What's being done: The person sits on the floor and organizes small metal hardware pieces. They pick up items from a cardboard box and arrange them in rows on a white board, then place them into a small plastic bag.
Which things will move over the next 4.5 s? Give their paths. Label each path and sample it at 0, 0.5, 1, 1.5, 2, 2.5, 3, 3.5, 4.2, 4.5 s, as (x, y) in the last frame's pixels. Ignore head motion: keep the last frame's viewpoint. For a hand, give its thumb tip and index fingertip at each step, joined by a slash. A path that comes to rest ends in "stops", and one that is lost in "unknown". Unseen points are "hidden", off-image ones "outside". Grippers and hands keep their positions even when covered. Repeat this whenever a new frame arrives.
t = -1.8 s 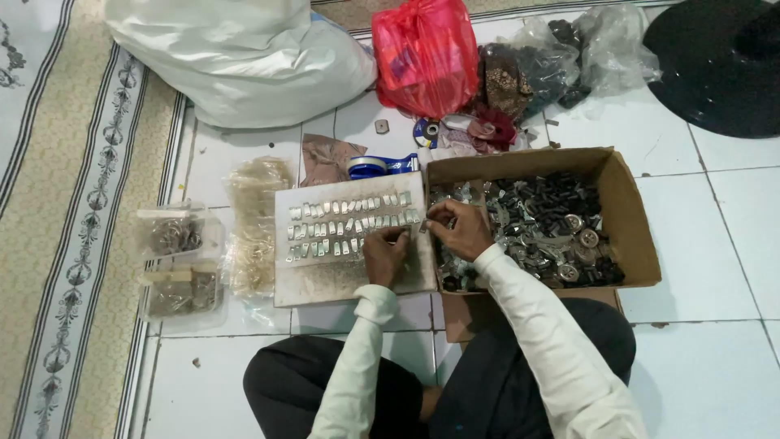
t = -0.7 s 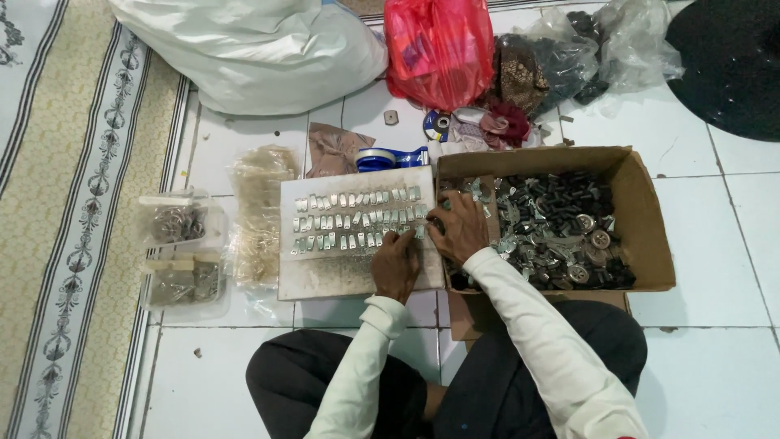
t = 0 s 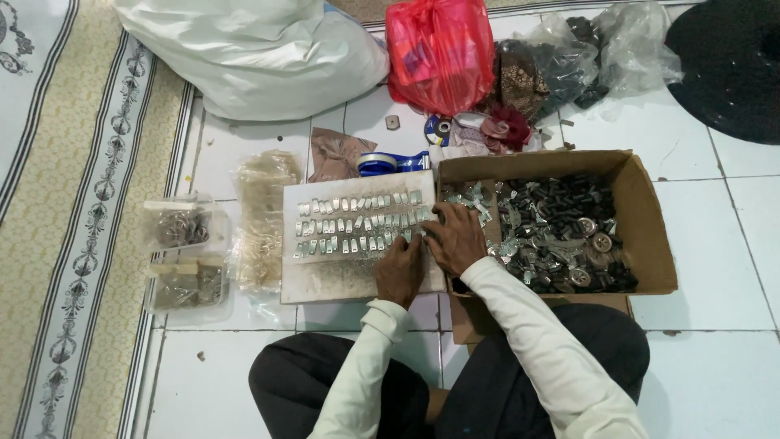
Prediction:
small clear plastic bag: hidden hidden hidden hidden hidden (256, 266) (265, 254) (244, 263) (298, 379) (311, 360)
left hand: (417, 248)/(420, 239) (416, 252)/(419, 240) (384, 318)/(381, 322) (405, 313)/(397, 316) (351, 322)/(350, 318) (248, 273)/(230, 279) (269, 264)/(240, 270) (216, 272)/(205, 268) (209, 397)/(222, 379) (231, 374)/(234, 362)
right hand: (428, 238)/(426, 227) (427, 238)/(424, 222) (452, 225)/(458, 213) (425, 269)/(427, 263) (427, 267)/(430, 261) (473, 311)/(475, 297) (480, 280)/(482, 273) (483, 276)/(487, 270) (366, 331)/(342, 328) (391, 337)/(387, 316)

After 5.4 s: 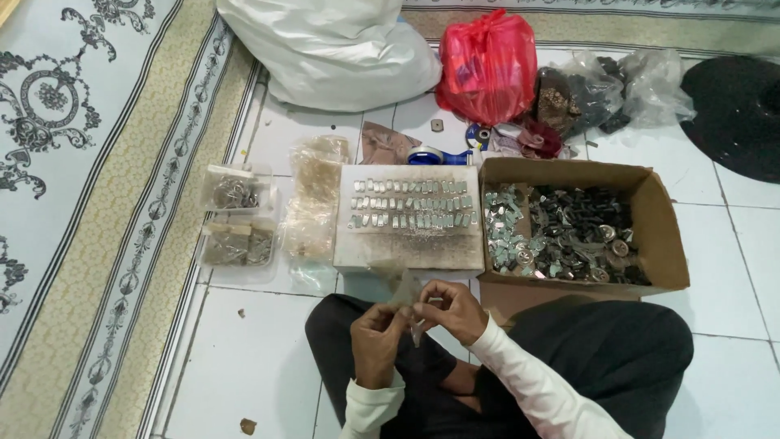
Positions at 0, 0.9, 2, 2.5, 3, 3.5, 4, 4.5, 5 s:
small clear plastic bag: (403, 299) (418, 300) (415, 282) (418, 279) (413, 282) (411, 279) (414, 269) (402, 255) (392, 254)
small silver metal piece: (461, 188) (461, 188) (461, 188) (461, 188) (463, 188) (465, 187) (412, 237) hidden hidden
left hand: (409, 307)/(409, 314) (418, 301)/(414, 309) (408, 281)/(407, 268) (405, 269)/(404, 260) (398, 279)/(394, 273) (395, 276)/(391, 268) (402, 256)/(396, 250) (384, 244)/(382, 238) (371, 248)/(368, 241)
right hand: (413, 309)/(420, 307) (428, 310)/(435, 305) (426, 287)/(413, 263) (472, 189)/(463, 176) (462, 194)/(462, 184) (467, 193)/(470, 184) (424, 243)/(418, 236) (458, 188)/(459, 179) (454, 188)/(455, 189)

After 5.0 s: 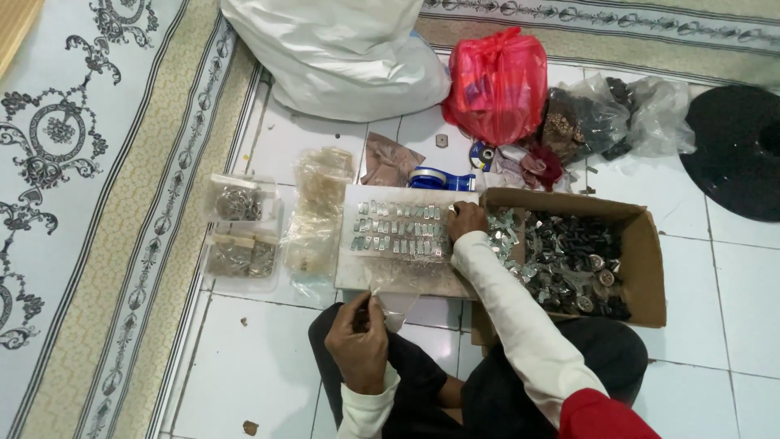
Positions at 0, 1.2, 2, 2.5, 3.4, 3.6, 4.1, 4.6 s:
small silver metal piece: (430, 211) (430, 211) (437, 210) (417, 274) hidden hidden hidden hidden
left hand: (374, 299)/(371, 292) (384, 296)/(381, 288) (385, 300)/(381, 292) (390, 298)/(386, 289) (375, 307)/(372, 298) (374, 308)/(370, 299) (372, 310)/(370, 302) (378, 304)/(374, 296)
right hand: (453, 212)/(454, 212) (457, 213)/(458, 204) (439, 215)/(439, 205) (417, 277)/(414, 272) (420, 212)/(433, 208) (432, 213)/(434, 205) (427, 206)/(431, 208) (425, 222)/(422, 217)

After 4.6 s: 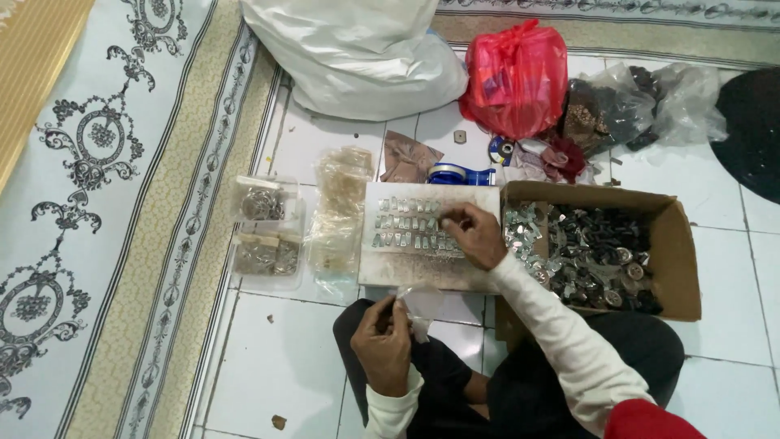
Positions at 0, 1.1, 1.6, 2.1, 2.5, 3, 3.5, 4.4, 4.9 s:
small clear plastic bag: (418, 310) (407, 317) (404, 318) (404, 315) (411, 319) (411, 319) (403, 323) (395, 326) (393, 322)
small silver metal piece: (420, 206) (420, 206) (419, 203) (426, 207) (401, 306) hidden hidden hidden hidden
small silver metal piece: hidden hidden hidden hidden (404, 213) (404, 213) (412, 206) (416, 201) (404, 202)
left hand: (399, 303)/(394, 294) (382, 315)/(381, 309) (382, 316)/(379, 309) (381, 311)/(379, 305) (392, 309)/(391, 301) (392, 307)/(392, 301) (378, 322)/(377, 315) (371, 324)/(370, 318) (371, 317)/(371, 312)
right hand: (444, 221)/(441, 216) (430, 210)/(436, 207) (426, 203)/(426, 202) (429, 207)/(431, 206) (414, 314)/(410, 302) (412, 308)/(412, 308) (413, 211)/(412, 199) (410, 206)/(417, 199) (406, 208)/(406, 200)

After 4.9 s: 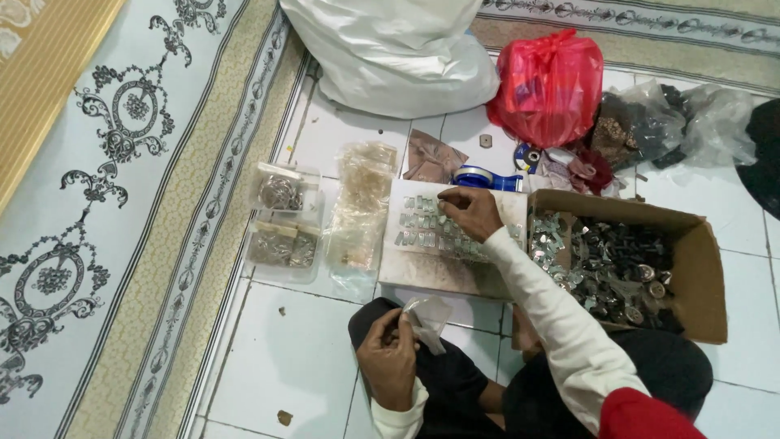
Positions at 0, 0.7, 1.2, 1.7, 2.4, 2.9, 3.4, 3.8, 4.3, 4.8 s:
small silver metal piece: (427, 205) (427, 205) (427, 202) (425, 203) (428, 204) (430, 306) hidden hidden hidden hidden
small silver metal piece: (409, 202) (409, 202) (409, 202) (409, 202) (409, 202) (409, 202) (409, 202) (411, 199) (433, 191) (424, 314)
left hand: (405, 316)/(403, 310) (416, 313)/(414, 308) (400, 318)/(400, 313) (399, 320)/(399, 316) (403, 317)/(402, 311) (421, 313)/(419, 305) (410, 314)/(410, 309) (398, 316)/(398, 311) (404, 322)/(402, 316) (404, 318)/(404, 313)
right hand: (440, 206)/(439, 198) (443, 214)/(445, 206) (427, 201)/(430, 201) (424, 200)/(431, 200) (429, 208)/(429, 202) (442, 313)/(434, 308) (412, 201)/(431, 206) (411, 199)/(418, 199) (432, 192)/(435, 184) (425, 318)/(425, 312)

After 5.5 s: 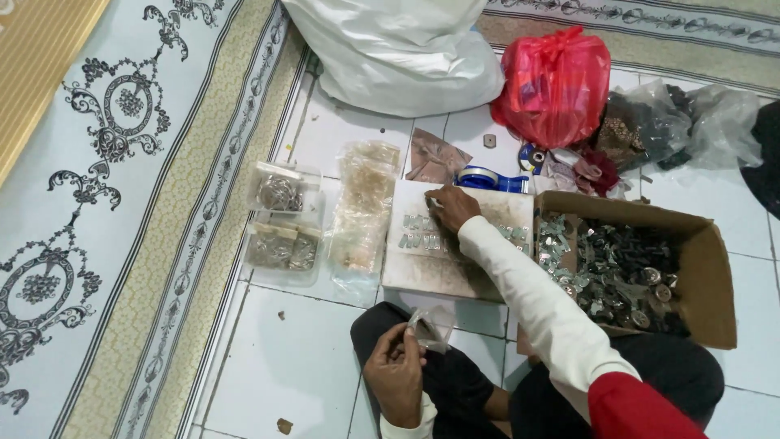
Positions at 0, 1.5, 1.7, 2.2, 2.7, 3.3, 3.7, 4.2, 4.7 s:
small clear plastic bag: (431, 327) (467, 338) (468, 339) (469, 342) (475, 343) (486, 346) (476, 349) stops
small silver metal piece: (519, 234) (519, 234) (519, 234) (514, 233) (516, 266) hidden hidden hidden hidden
left hand: (411, 329)/(409, 324) (444, 336)/(440, 330) (448, 336)/(445, 331) (446, 340)/(443, 334) (454, 339)/(450, 333) (464, 343)/(460, 335) (455, 344)/(452, 338) stops
right hand: (435, 207)/(427, 195) (519, 240)/(525, 229) (515, 238)/(521, 227) (514, 242)/(509, 228) (511, 273)/(509, 261) (519, 243)/(512, 231) (505, 238)/(495, 229) (502, 243)/(498, 236) (504, 240)/(503, 235)

